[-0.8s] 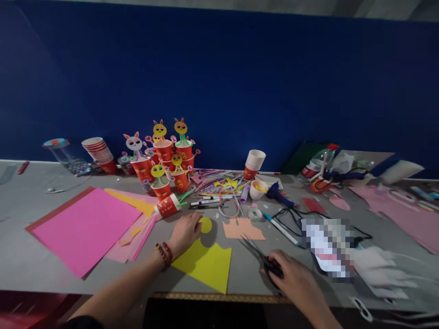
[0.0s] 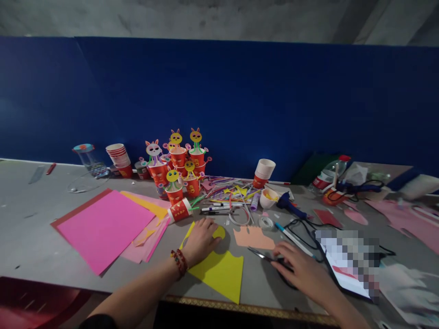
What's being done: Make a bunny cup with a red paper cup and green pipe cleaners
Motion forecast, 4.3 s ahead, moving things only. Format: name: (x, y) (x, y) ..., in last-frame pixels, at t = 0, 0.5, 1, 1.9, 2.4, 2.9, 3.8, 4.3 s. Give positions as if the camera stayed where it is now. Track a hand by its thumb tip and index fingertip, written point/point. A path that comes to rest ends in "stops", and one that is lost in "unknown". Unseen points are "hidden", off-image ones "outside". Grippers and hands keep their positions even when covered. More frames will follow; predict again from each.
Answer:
black-handled scissors: (272, 260) (260, 250) (282, 262) stops
white marker with blue ends: (295, 239) (295, 239) (291, 236) (247, 251) (248, 247) (320, 230) (248, 230) (245, 227)
blue marker cap: (279, 227) (279, 227) (280, 227) (226, 249) (224, 248) (202, 250) (213, 216) (213, 216)
left hand: (220, 238)/(220, 229) (214, 238)/(223, 219) (211, 230)/(219, 227) (218, 243)/(220, 250) (228, 254)/(219, 251) (208, 247)/(201, 261) (217, 257)/(218, 241) (216, 261)/(220, 245)
right hand: (275, 260)/(273, 259) (265, 251)/(261, 252) (293, 234)/(293, 237) (247, 247)/(244, 247) (238, 238)/(237, 246) (303, 210)/(305, 225) (236, 226)/(237, 231) (235, 225)/(237, 229)

